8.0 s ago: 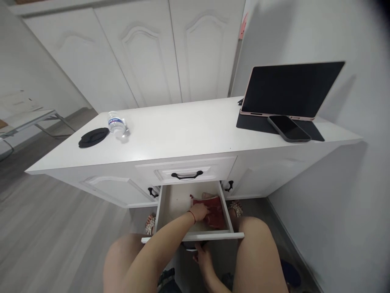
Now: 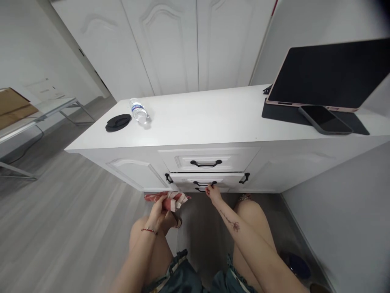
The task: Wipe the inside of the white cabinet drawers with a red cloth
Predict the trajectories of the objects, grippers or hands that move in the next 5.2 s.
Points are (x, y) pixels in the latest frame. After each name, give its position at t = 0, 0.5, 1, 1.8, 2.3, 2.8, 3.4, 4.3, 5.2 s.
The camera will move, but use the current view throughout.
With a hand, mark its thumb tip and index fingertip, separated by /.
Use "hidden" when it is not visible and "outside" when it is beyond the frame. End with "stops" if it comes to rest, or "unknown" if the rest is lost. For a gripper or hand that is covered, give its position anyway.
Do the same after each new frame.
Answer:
red cloth with white lettering: (169, 201) (184, 204) (203, 220) (214, 261) (209, 241) (203, 226) (197, 211) (187, 223) (159, 247)
white drawer with black handle: (206, 160) (206, 160) (206, 160) (206, 160) (206, 160) (206, 160) (206, 160) (206, 160) (208, 187)
left hand: (168, 195)/(167, 194) (184, 201)/(181, 198) (195, 235)/(193, 221) (207, 278)/(202, 265) (187, 231)/(193, 232) unknown
right hand: (206, 182)/(208, 187) (205, 180)/(205, 185) (223, 206)/(216, 204) (234, 251)/(227, 235) (230, 246)/(223, 229) (215, 232)/(206, 233) (211, 227)/(210, 226) (204, 214)/(206, 205) (203, 211)/(204, 202)

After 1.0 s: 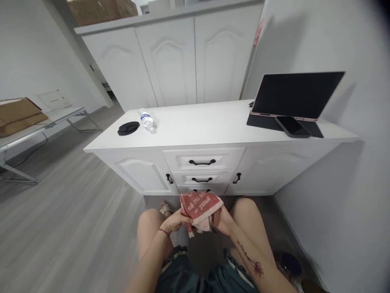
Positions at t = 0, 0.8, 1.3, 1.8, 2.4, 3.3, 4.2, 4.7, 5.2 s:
red cloth with white lettering: (200, 210) (208, 236) (204, 219) (199, 209) (194, 198) (186, 209) (163, 228) (165, 176) (197, 180)
white drawer with black handle: (202, 160) (202, 160) (202, 160) (202, 160) (202, 160) (202, 160) (204, 181) (205, 195) (206, 199)
left hand: (193, 221)/(191, 211) (202, 247)/(199, 240) (187, 212)/(191, 212) unknown
right hand: (217, 198)/(212, 198) (223, 226)/(219, 218) (220, 219)/(216, 211) (209, 210)/(202, 214) (205, 206)/(205, 209) (200, 200)/(202, 196) (200, 199)/(201, 194) (202, 219)/(200, 212) (207, 220)/(202, 212)

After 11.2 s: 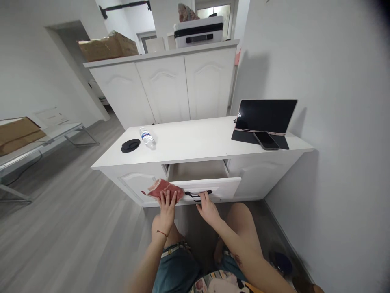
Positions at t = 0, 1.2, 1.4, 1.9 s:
red cloth with white lettering: (165, 191) (217, 209) (218, 200) hidden
left hand: (171, 204)/(176, 192) (212, 201)/(217, 199) (210, 201)/(217, 197) unknown
right hand: (199, 205)/(198, 196) (203, 204)/(197, 195) (207, 207)/(199, 197) (220, 202)/(218, 189)

